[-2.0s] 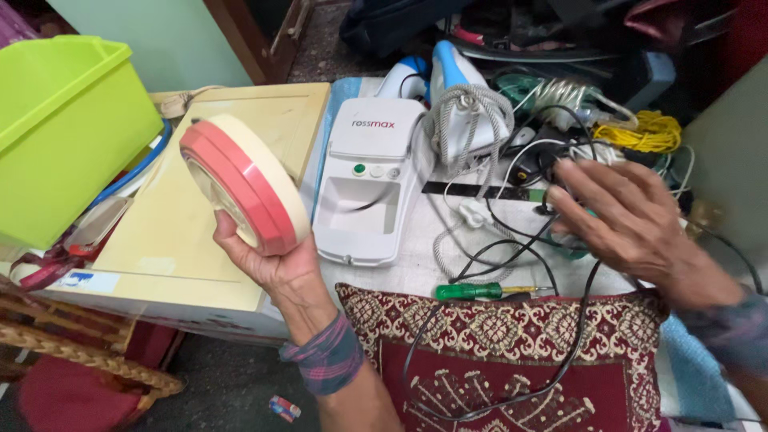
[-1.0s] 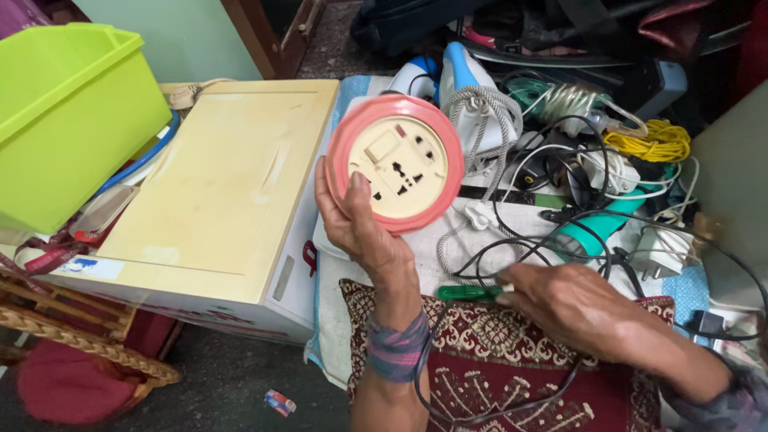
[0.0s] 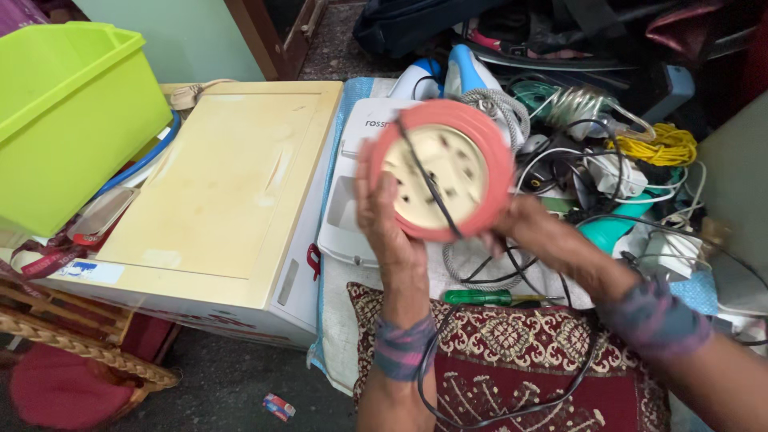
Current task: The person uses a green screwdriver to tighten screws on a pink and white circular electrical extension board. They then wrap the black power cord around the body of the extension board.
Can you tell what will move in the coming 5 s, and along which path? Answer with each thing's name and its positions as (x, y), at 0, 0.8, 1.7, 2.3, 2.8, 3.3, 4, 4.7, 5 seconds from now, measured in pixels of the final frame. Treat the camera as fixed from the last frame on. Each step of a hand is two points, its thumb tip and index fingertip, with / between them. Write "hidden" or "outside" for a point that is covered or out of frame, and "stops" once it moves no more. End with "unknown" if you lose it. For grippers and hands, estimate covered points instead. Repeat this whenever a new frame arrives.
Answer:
pink and white round extension board: (440, 170) (511, 238) (420, 169) (498, 224) (469, 197) (421, 174) (515, 237) (404, 172) (428, 175)
black power cord: (540, 282) (553, 245) (491, 245) (518, 232) (473, 250) (473, 247) (515, 238) (448, 218) (460, 224)
left hand: (398, 181)/(368, 145) (475, 217)/(478, 165) (379, 177)/(356, 152) (466, 207)/(461, 158) (413, 182)/(418, 150) (383, 175)/(362, 152) (475, 205)/(484, 168) (358, 179)/(340, 161) (393, 178)/(371, 154)
right hand: (478, 215)/(472, 229) (571, 192)/(574, 171) (500, 260)/(513, 260) (546, 202)/(540, 181) (493, 176)/(484, 181) (515, 273)/(516, 265) (534, 155)/(526, 158) (504, 278)/(509, 273) (565, 285)/(573, 272)

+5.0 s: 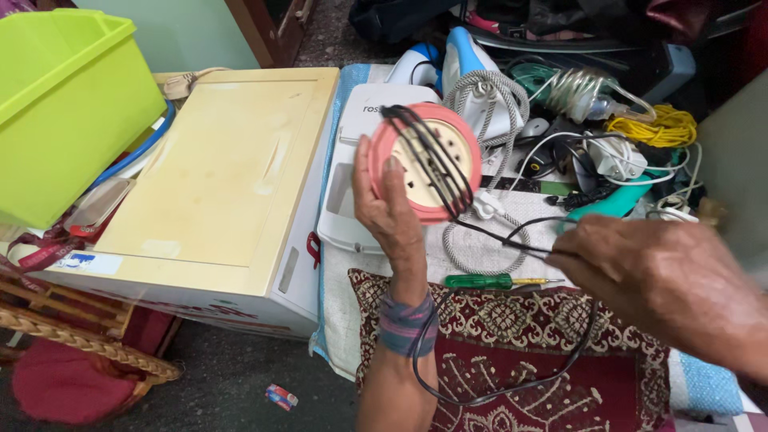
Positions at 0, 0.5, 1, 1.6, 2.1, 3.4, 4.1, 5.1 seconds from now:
pink and white round extension board: (424, 162) (503, 207) (453, 176) (416, 164) (421, 142) (514, 191) (494, 181) (457, 148)
black power cord: (456, 210) (512, 218) (445, 200) (429, 194) (428, 171) (525, 201) (467, 186) (459, 161)
left hand: (388, 166)/(366, 142) (476, 184)/(472, 144) (398, 171)/(398, 140) (363, 179)/(357, 155) (362, 157)/(354, 134) (493, 171)/(487, 130) (432, 167)/(436, 123) (404, 151)/(390, 123)
right hand: (560, 268)/(569, 255) (520, 167)/(518, 146) (486, 181)/(484, 195) (481, 226)/(480, 247) (521, 220)/(516, 224) (616, 144)/(641, 134) (523, 184)/(511, 156) (509, 251)/(509, 241)

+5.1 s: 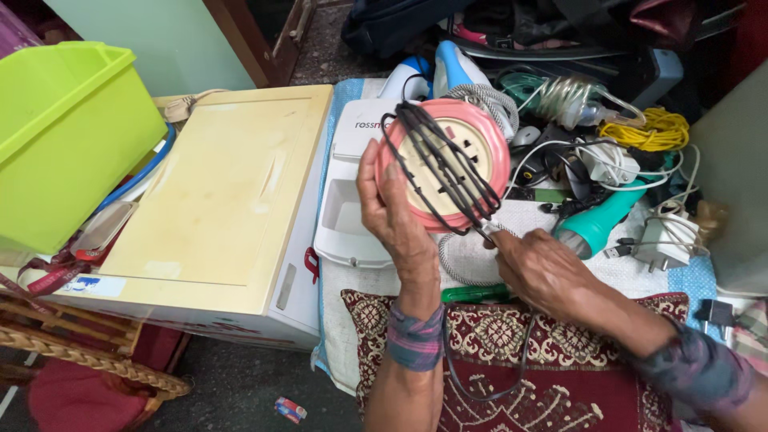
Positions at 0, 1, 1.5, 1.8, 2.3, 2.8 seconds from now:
pink and white round extension board: (443, 163) (406, 133) (530, 200) (546, 230) (529, 220) (457, 171)
black power cord: (450, 174) (424, 142) (542, 211) (562, 229) (510, 221) (441, 184)
left hand: (390, 168)/(377, 141) (382, 163)/(349, 135) (534, 187)/(548, 155) (542, 218)/(561, 186) (477, 189)/(488, 156) (394, 167)/(393, 139)
right hand: (502, 262)/(503, 252) (650, 338)/(641, 327) (701, 193)/(682, 152) (708, 110)/(630, 79) (540, 192)/(523, 170) (496, 275)/(488, 270)

